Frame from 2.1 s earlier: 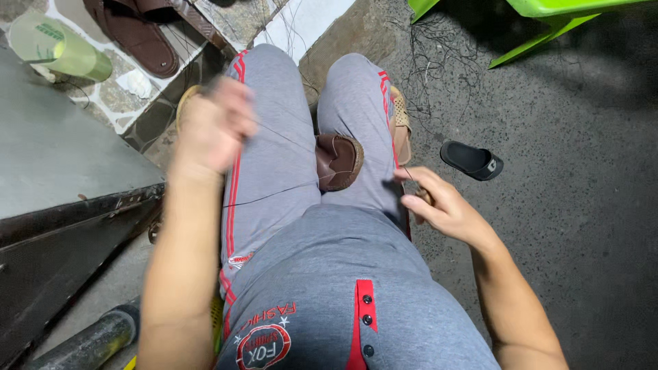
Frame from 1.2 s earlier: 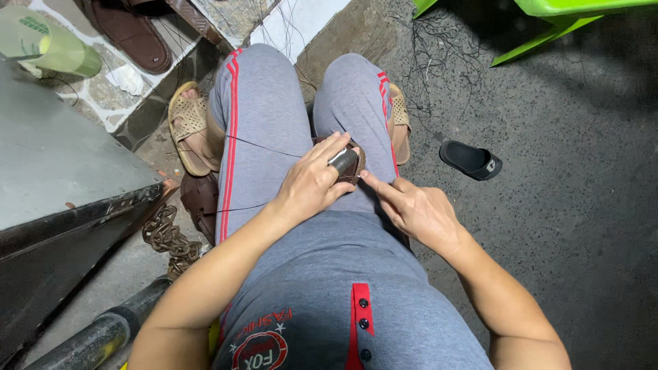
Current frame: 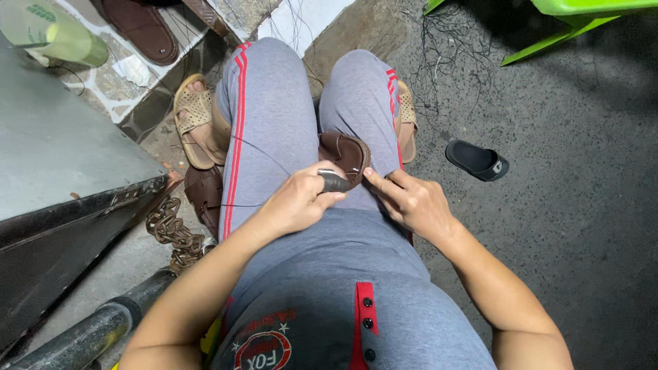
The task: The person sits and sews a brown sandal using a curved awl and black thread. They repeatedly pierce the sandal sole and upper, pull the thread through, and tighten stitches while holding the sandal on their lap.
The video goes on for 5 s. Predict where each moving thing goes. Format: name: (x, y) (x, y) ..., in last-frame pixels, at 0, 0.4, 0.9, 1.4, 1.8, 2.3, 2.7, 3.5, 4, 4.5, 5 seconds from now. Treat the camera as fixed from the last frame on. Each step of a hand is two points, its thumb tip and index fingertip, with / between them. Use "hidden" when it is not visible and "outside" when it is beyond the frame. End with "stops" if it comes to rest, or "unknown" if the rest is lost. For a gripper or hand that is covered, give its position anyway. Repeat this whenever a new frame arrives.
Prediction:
brown leather sandal: (344, 157) (348, 157) (356, 164) (344, 157) (344, 157) (351, 159) (346, 157) (342, 163) (342, 163) (352, 166) (351, 161)
wooden-handled awl: (370, 177) (371, 179) (410, 198) (381, 215) (366, 194) (559, 171) (388, 181) (396, 179) (375, 179) (375, 177) (369, 173)
black thread: (271, 159) (274, 161) (375, 181) (284, 155) (283, 153) (278, 152) (274, 154) (355, 143) (274, 143) (269, 148) (269, 148)
left hand: (343, 194)/(340, 195) (348, 178)/(338, 181) (347, 157)/(348, 156) (356, 190)/(352, 192) (348, 181)/(349, 187) (345, 179)/(346, 168) (353, 180)/(354, 173) (362, 93)/(360, 111) (176, 92)/(171, 100) (358, 185)/(347, 167) (363, 185)/(352, 163)
right hand: (382, 190)/(367, 177) (383, 190)/(367, 177) (429, 215)/(408, 191) (363, 212)/(361, 208) (371, 208)/(363, 191) (593, 148)/(598, 124) (369, 181)/(373, 178) (371, 185)/(372, 185) (383, 196)/(371, 173) (394, 194)/(372, 174) (381, 187)/(370, 177)

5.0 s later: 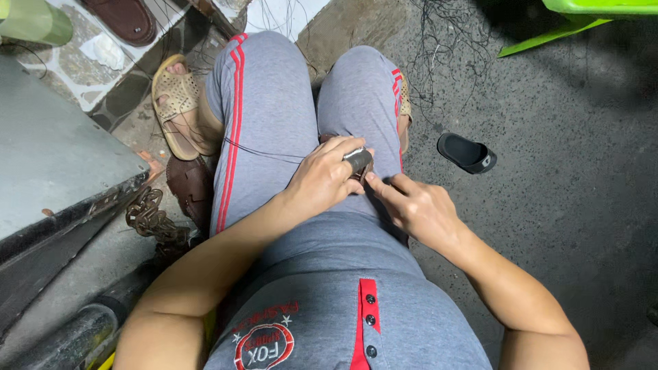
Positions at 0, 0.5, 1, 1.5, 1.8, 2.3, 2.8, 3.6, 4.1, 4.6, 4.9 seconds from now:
brown leather sandal: (352, 166) (349, 164) (349, 165) (352, 166) (348, 166) (348, 166) (358, 178) stops
wooden-handled awl: (371, 182) (377, 189) (375, 189) (420, 212) (397, 219) (373, 203) (571, 182) (393, 187) (425, 186) (388, 195) (376, 186)
black thread: (269, 155) (267, 171) (266, 167) (274, 172) (272, 173) (270, 172) (258, 191) (372, 147) (273, 155) (270, 153) (261, 152)
left hand: (364, 192)/(353, 169) (361, 210)/(361, 205) (349, 195)/(354, 182) (348, 192)/(345, 191) (357, 200)/(351, 205) (348, 190)/(348, 205) (350, 186)/(353, 169) (368, 65)/(375, 74) (371, 199)/(367, 203) (130, 93)/(100, 99) (344, 162)/(340, 158)
right hand: (383, 197)/(372, 185) (385, 198)/(374, 186) (391, 204)/(372, 187) (400, 223)/(400, 198) (377, 212)/(374, 208) (376, 214)/(371, 200) (607, 158)/(595, 146) (369, 196)/(369, 195) (406, 192)/(401, 176) (394, 210)/(384, 182) (392, 205)/(374, 182)

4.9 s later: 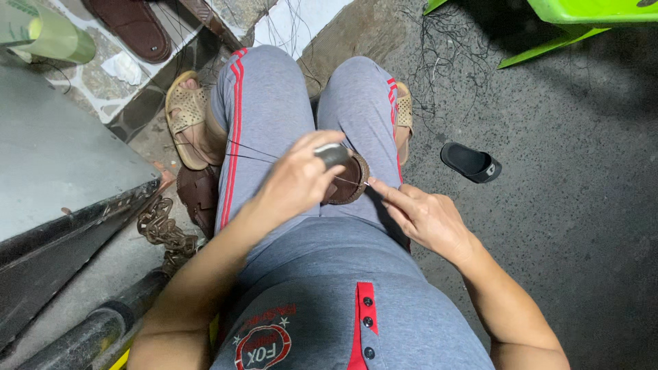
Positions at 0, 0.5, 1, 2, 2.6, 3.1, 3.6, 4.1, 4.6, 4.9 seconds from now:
brown leather sandal: (345, 178) (344, 180) (349, 192) (349, 175) (346, 180) (344, 176) (343, 176) (343, 176) (344, 177) (340, 182)
wooden-handled awl: (372, 187) (372, 185) (368, 200) (370, 202) (386, 209) (398, 214) (383, 231) (399, 208) (402, 197) (389, 195)
black thread: (257, 154) (257, 154) (257, 154) (265, 175) (264, 179) (268, 183) (271, 187) (271, 184) (271, 181) (373, 175)
left hand: (339, 162)/(336, 159) (367, 172)/(346, 162) (367, 189)/(348, 179) (359, 205)/(364, 203) (355, 198)/(357, 179) (345, 208)/(339, 207) (360, 213)/(358, 219) (341, 204)/(341, 211) (341, 197)/(343, 196) (342, 161)/(343, 161)
right hand: (388, 205)/(370, 183) (398, 204)/(376, 185) (375, 218)/(366, 201) (379, 212)/(368, 199) (406, 224)/(380, 200) (377, 217)/(377, 209) (363, 233)/(362, 221) (413, 206)/(399, 196) (386, 197)/(392, 174) (369, 199)/(370, 195)

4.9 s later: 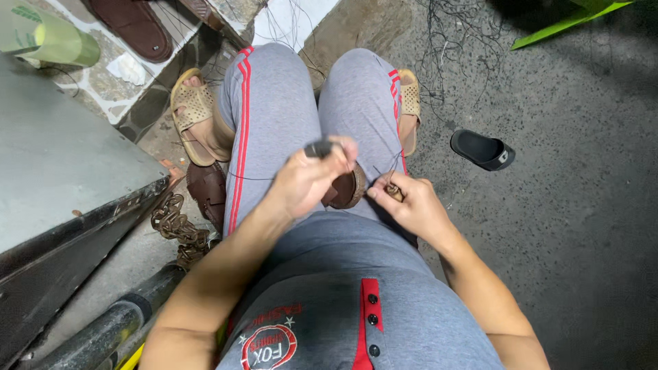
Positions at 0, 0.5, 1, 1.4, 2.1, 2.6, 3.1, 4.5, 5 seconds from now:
wooden-handled awl: (394, 190) (388, 190) (407, 204) (372, 192) (374, 192) (373, 191) (371, 193) (432, 214) (392, 221)
black thread: (375, 172) (371, 159) (282, 161) (278, 170) (254, 167) (254, 167) (254, 167) (274, 174) (274, 176)
left hand: (344, 159)/(344, 159) (347, 61)/(354, 69) (225, 134)/(234, 138) (230, 152)/(208, 132) (360, 178)/(344, 171) (367, 178)/(346, 168) (365, 180)/(345, 170) (346, 181)/(344, 189) (360, 204)/(357, 210)
right hand: (373, 195)/(374, 191) (364, 201)/(362, 200) (411, 212)/(397, 182) (387, 215)/(371, 189) (388, 206)/(370, 188) (399, 211)/(375, 191) (376, 206)/(369, 193) (411, 220)/(401, 194) (367, 224)/(369, 218)

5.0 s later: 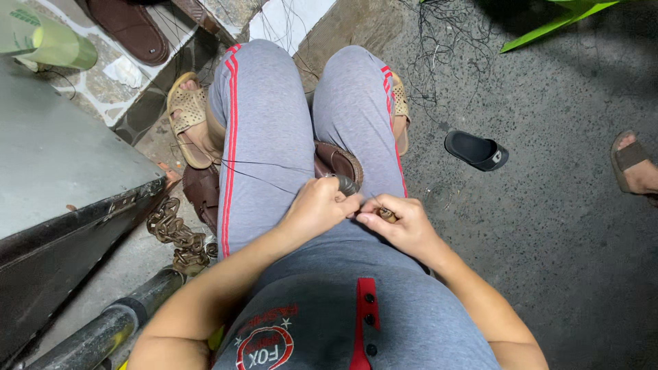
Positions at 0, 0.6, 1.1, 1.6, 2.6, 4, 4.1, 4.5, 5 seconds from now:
brown leather sandal: (339, 165) (339, 165) (339, 165) (333, 179) (332, 181) (344, 172) stops
wooden-handled awl: (386, 214) (476, 190) (366, 199) (365, 194) (363, 184) (372, 184) stops
black thread: (267, 169) (264, 166) (269, 166) (268, 166) (366, 150) (270, 162) (270, 163) stops
left hand: (354, 198)/(350, 204) (333, 189)/(335, 202) (337, 185)/(340, 195) (325, 184)/(333, 170) (349, 79)/(344, 89) (344, 184)/(341, 176) (348, 185)/(340, 181) (346, 177)/(334, 176) (343, 174)/(332, 180)
right hand: (361, 217)/(363, 211) (461, 154)/(448, 146) (369, 207)/(361, 200) (529, 136)/(526, 125) (348, 193)/(353, 192) (380, 199)/(362, 178) stops

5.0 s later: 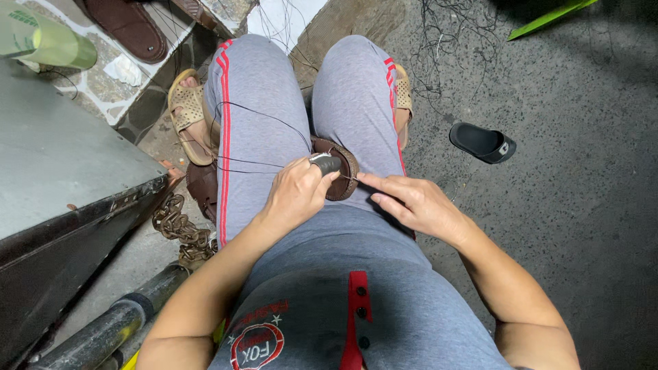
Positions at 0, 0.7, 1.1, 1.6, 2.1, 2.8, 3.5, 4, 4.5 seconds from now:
brown leather sandal: (337, 169) (341, 173) (342, 172) (341, 171) (338, 164) (339, 166) (341, 161) (338, 162) (313, 150)
wooden-handled awl: (364, 182) (368, 178) (367, 181) (370, 172) (367, 176) (367, 175) (368, 173) (359, 172) (362, 202)
left hand: (336, 172)/(325, 178) (346, 155)/(329, 163) (346, 155)/(329, 163) (345, 156)/(328, 163) (337, 178)/(332, 175) (334, 166)/(332, 163) (359, 189)/(353, 155) (362, 188)/(353, 155) (355, 202)/(343, 189)
right hand: (373, 198)/(357, 178) (381, 185)/(368, 176) (383, 185)/(370, 181) (379, 181)/(365, 170) (382, 190)/(364, 173) (382, 186)/(362, 170) (395, 187)/(367, 172) (377, 182)/(362, 175) (368, 212)/(359, 197)

